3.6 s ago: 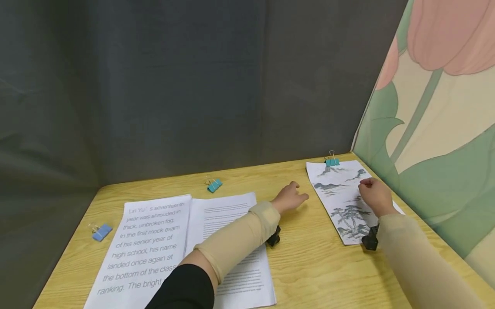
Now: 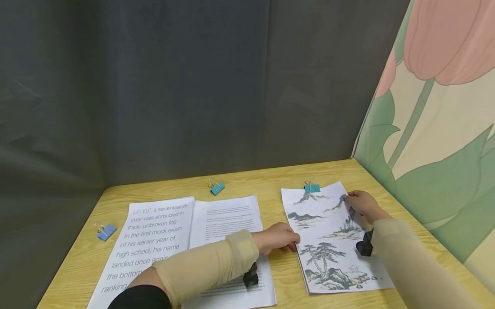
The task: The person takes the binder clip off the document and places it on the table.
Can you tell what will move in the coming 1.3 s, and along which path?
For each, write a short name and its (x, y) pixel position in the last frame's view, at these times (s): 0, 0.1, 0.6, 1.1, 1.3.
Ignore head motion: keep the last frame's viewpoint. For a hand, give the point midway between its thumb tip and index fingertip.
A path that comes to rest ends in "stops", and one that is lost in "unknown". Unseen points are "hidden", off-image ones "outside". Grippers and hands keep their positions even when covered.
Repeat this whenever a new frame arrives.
clipped landscape painting document: (331, 236) (331, 236) (325, 238) (322, 241) hidden
left hand: (304, 244) (303, 242) (293, 212) (289, 190) unknown
right hand: (354, 197) (354, 197) (341, 196) (337, 198) unknown

